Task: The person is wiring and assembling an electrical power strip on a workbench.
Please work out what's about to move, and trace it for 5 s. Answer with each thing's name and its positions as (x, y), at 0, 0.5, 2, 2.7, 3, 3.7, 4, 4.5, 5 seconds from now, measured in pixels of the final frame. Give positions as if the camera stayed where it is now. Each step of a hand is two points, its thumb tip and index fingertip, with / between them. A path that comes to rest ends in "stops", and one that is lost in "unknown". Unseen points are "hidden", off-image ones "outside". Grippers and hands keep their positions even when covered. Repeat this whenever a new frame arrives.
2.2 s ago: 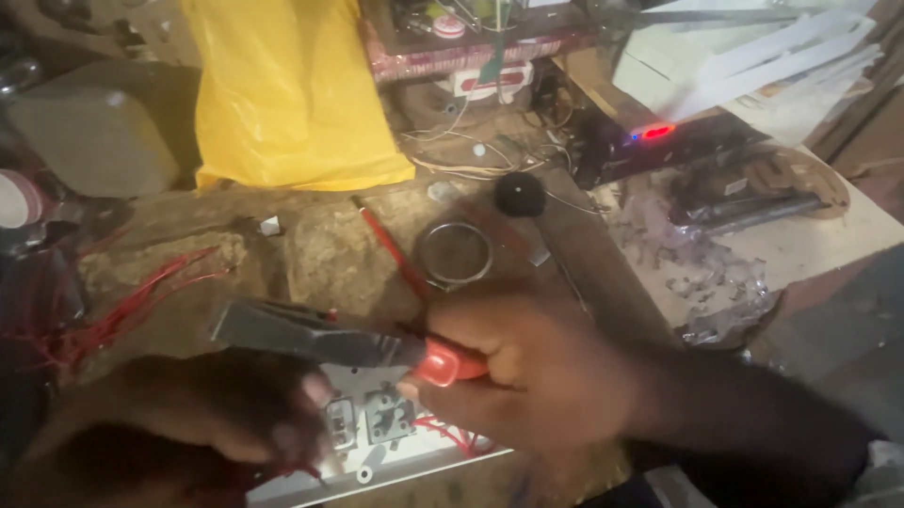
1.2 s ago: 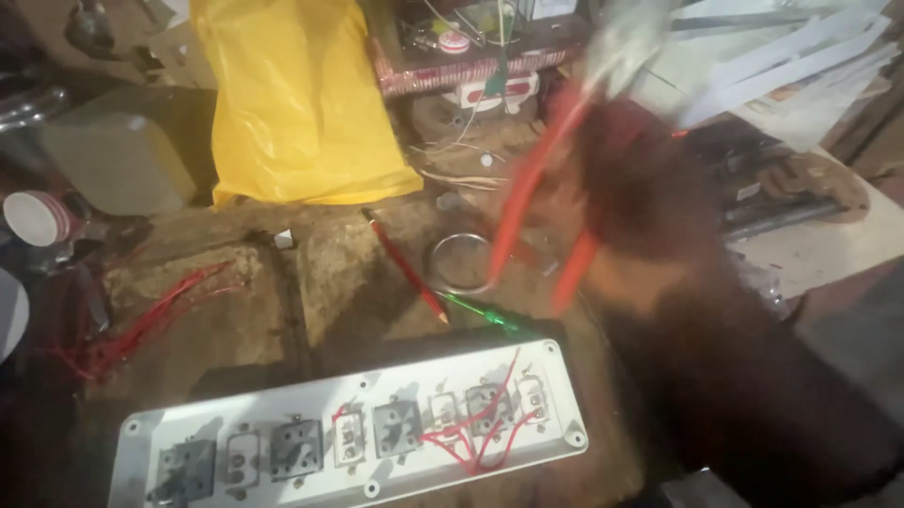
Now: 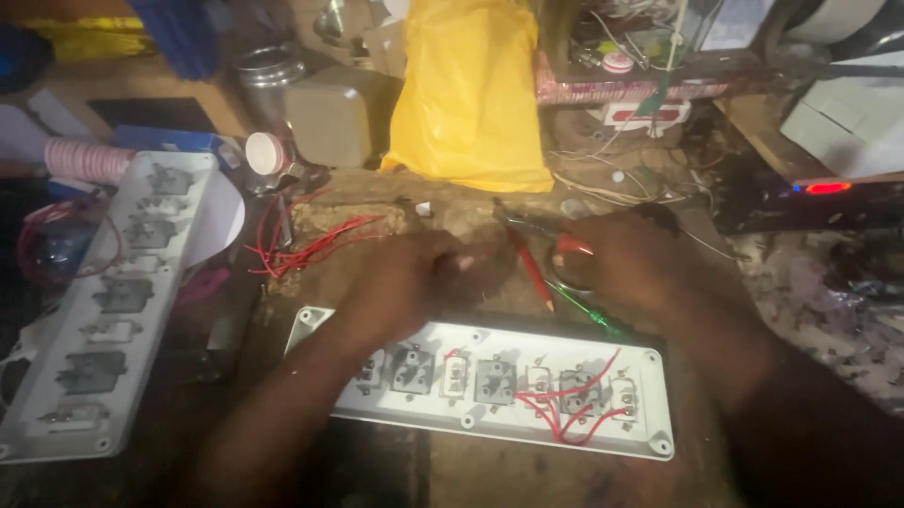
red-handled pliers: (555, 238) (554, 238) (521, 221) (518, 236) (517, 238) (530, 244) (536, 247) (549, 255) (557, 288)
red wire piece: hidden hidden (443, 194) (479, 223) (488, 232) (495, 238) (498, 253) (486, 254) (464, 235)
left hand: (464, 271)/(456, 259) (304, 208)/(299, 195) (431, 206)/(453, 204) (464, 240)/(490, 229) (466, 247)/(492, 228) (469, 261)/(495, 244) (481, 265)/(477, 264) (486, 274)/(483, 259) (526, 346)/(529, 319)
right hand: (561, 263)/(569, 253) (563, 263)/(569, 248) (542, 277)/(540, 228) (531, 280)/(536, 252) (530, 284)/(539, 250) (540, 274)/(550, 247) (548, 274)/(554, 246) (548, 282)/(549, 237) (545, 300)/(548, 273)

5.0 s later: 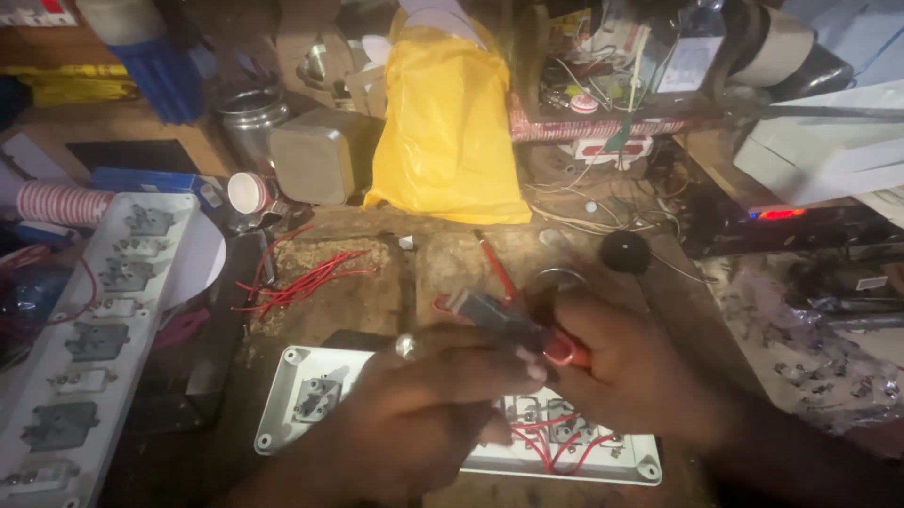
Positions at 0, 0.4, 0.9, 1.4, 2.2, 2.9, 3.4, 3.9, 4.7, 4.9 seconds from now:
red-handled pliers: (534, 336) (508, 321) (592, 209) (534, 253) (566, 247) (516, 326) (510, 279) (510, 280) (510, 296) (516, 292)
red wire piece: (439, 288) (421, 273) (396, 253) (468, 321) (503, 339) (451, 425) (414, 298) (444, 282) (463, 291) (466, 297)
left hand: (507, 405)/(507, 380) (358, 295)/(377, 315) (343, 238)/(376, 248) (440, 310)/(446, 304) (487, 346)/(495, 350) (499, 355)/(509, 328) (440, 299)/(456, 277) (449, 291)/(463, 284) (455, 316)/(477, 300) (458, 321)/(479, 306)
right hand: (523, 348)/(524, 322) (516, 371)/(509, 356) (573, 245)/(562, 235) (514, 318)/(519, 285) (538, 295)/(529, 264) (518, 335)/(517, 300) (531, 316)/(527, 283) (540, 315)/(523, 281) (531, 322)/(534, 295) (531, 314)/(533, 282)

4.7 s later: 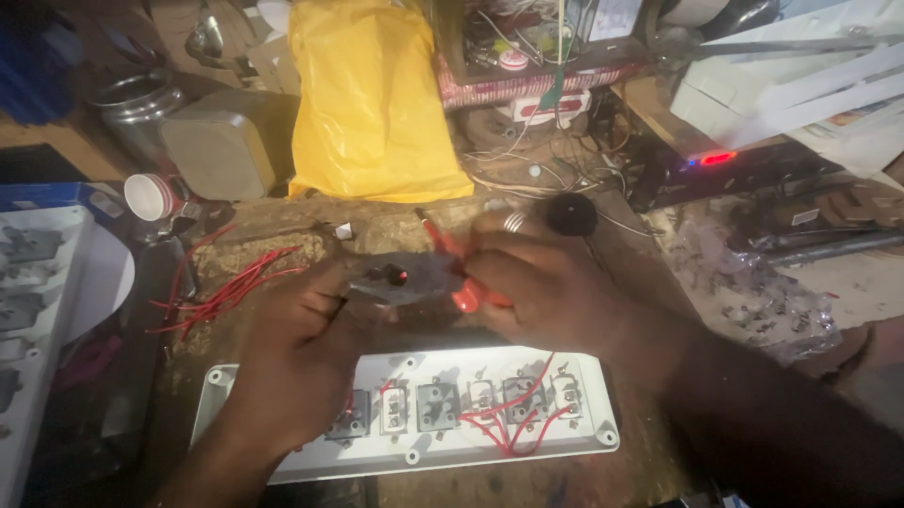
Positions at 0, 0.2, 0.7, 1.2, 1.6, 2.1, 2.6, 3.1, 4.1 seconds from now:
red-handled pliers: (441, 277) (446, 272) (448, 271) (455, 270) (439, 302) (421, 304) (561, 154) (480, 217) (459, 258)
red wire piece: (397, 275) (401, 281) (402, 291) (401, 299) (365, 359) (349, 298) (238, 235) (225, 221) (301, 276)
left hand: (379, 306)/(402, 286) (385, 310)/(406, 292) (387, 307)/(404, 298) (417, 318)/(400, 299) (342, 388)/(373, 384) (209, 248)/(251, 290) (202, 208)/(216, 242) (198, 212)/(224, 227) (127, 256)/(123, 245)
right hand: (466, 302)/(465, 273) (465, 293)/(462, 259) (484, 289)/(462, 263) (467, 304)/(463, 259) (462, 333)/(472, 310) (446, 356)/(446, 341) (585, 168)/(570, 167) (492, 242)/(504, 221) (475, 281)/(477, 261)

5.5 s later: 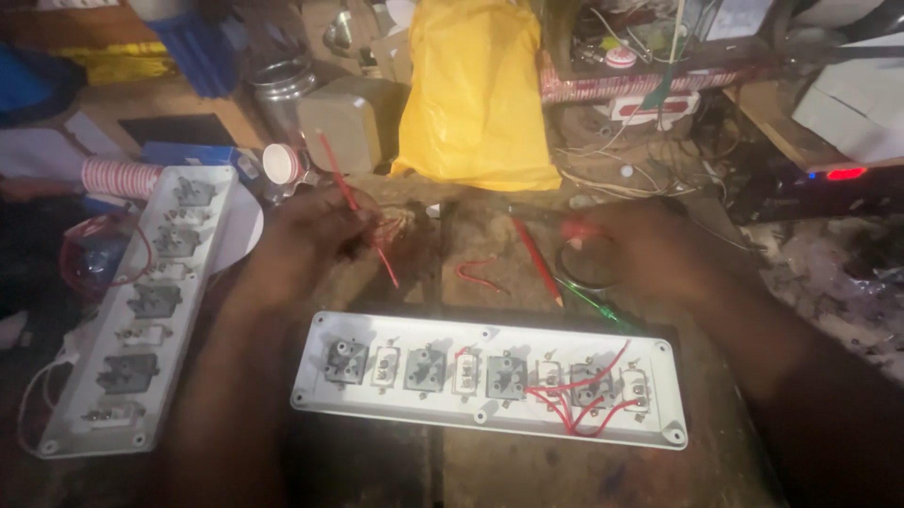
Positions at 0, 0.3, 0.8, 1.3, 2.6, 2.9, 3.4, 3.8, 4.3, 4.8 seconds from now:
red-handled pliers: (565, 224) (572, 177) (589, 212) (575, 218) outside outside outside outside outside outside
red wire piece: (359, 212) (453, 265) (525, 296) (489, 250) outside outside outside outside outside outside
left hand: (357, 217)/(366, 224) (450, 239)/(452, 282) (537, 312)/(518, 341) (491, 256)/(517, 259) outside outside outside outside outside outside
right hand: (573, 254)/(575, 229) (580, 243)/(576, 219) (573, 272)/(581, 243) (582, 282)/(570, 226) outside outside outside outside outside outside

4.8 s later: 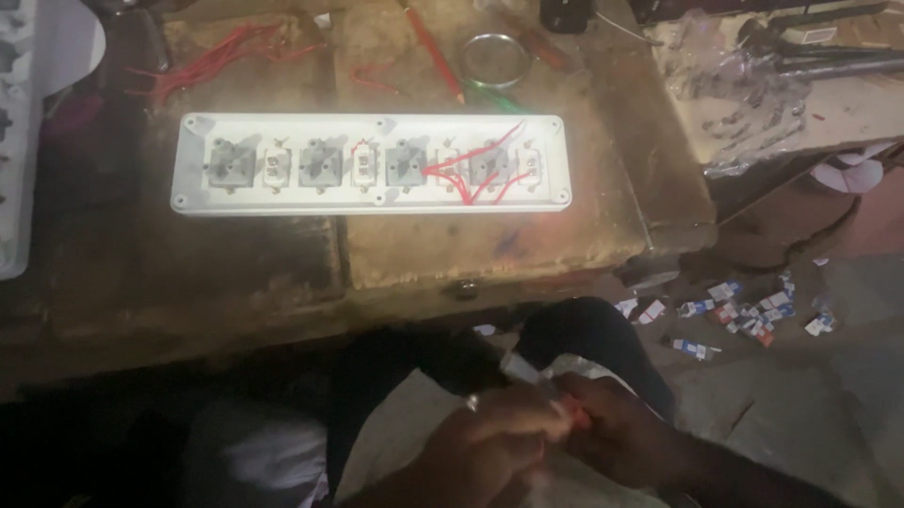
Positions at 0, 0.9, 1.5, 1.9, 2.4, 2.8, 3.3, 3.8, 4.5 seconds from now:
red-handled pliers: (554, 395) (630, 360) (556, 354) (565, 344) (539, 391) (526, 387) (549, 382) (571, 385) (566, 392)
red wire piece: (487, 377) (412, 342) (476, 340) (491, 341) (478, 423) (490, 401) (506, 373) (525, 387) (555, 403)
left hand: (534, 461)/(537, 430) (382, 336)/(411, 357) (434, 349)/(464, 339) (448, 354)/(470, 348) (490, 405)/(501, 392) (490, 426)/(505, 413) (487, 389)/(501, 398) (509, 395)/(518, 413) (523, 420)/(544, 425)
right hand: (548, 438)/(538, 412) (628, 383)/(604, 352) (533, 393)/(524, 377) (534, 372)/(522, 356) (535, 390)/(561, 376) (545, 407)/(552, 392) (574, 415)/(549, 368) (586, 402)/(580, 393) (573, 405)/(580, 392)

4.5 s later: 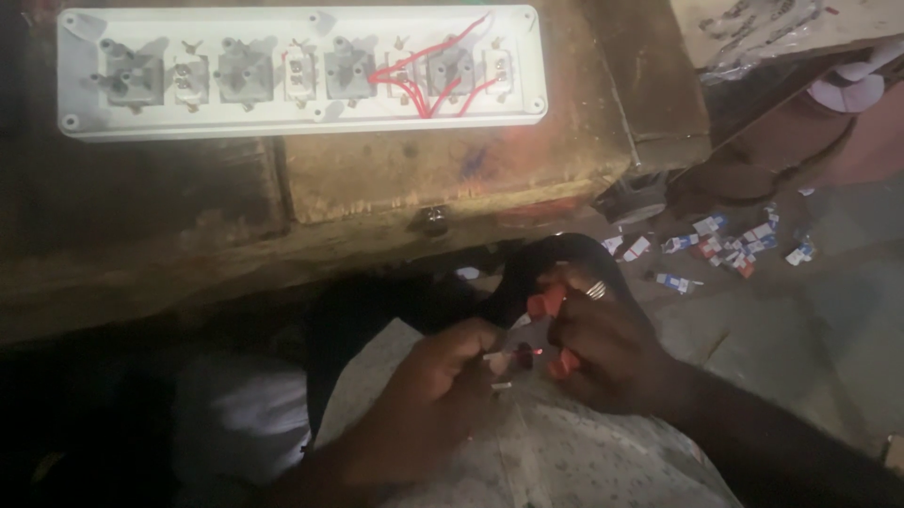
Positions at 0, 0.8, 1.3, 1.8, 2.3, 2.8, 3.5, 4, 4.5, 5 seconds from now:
red-handled pliers: (542, 340) (545, 347) (545, 344) (543, 341) (540, 358) (539, 341) (529, 377) (709, 317) (700, 296) (697, 142)
red wire piece: (530, 351) (531, 363) (528, 359) (527, 360) hidden hidden hidden hidden (385, 346) (401, 315)
left hand: (495, 369)/(517, 374) (495, 373)/(520, 382) (495, 370)/(521, 375) (497, 378)/(501, 374) (489, 389)/(496, 375) (518, 373)/(522, 373) (459, 333)/(471, 350) (343, 284)/(359, 330) (361, 295)/(370, 321) (337, 298)/(359, 310)
right hand: (549, 354)/(558, 340) (534, 358)/(559, 344) (538, 341)/(561, 337) (535, 336)/(553, 328) (549, 378)/(557, 355) (529, 374)/(531, 350) (532, 375)/(525, 367) (737, 307)/(725, 294) (677, 322)/(672, 310) (692, 178)/(693, 160)

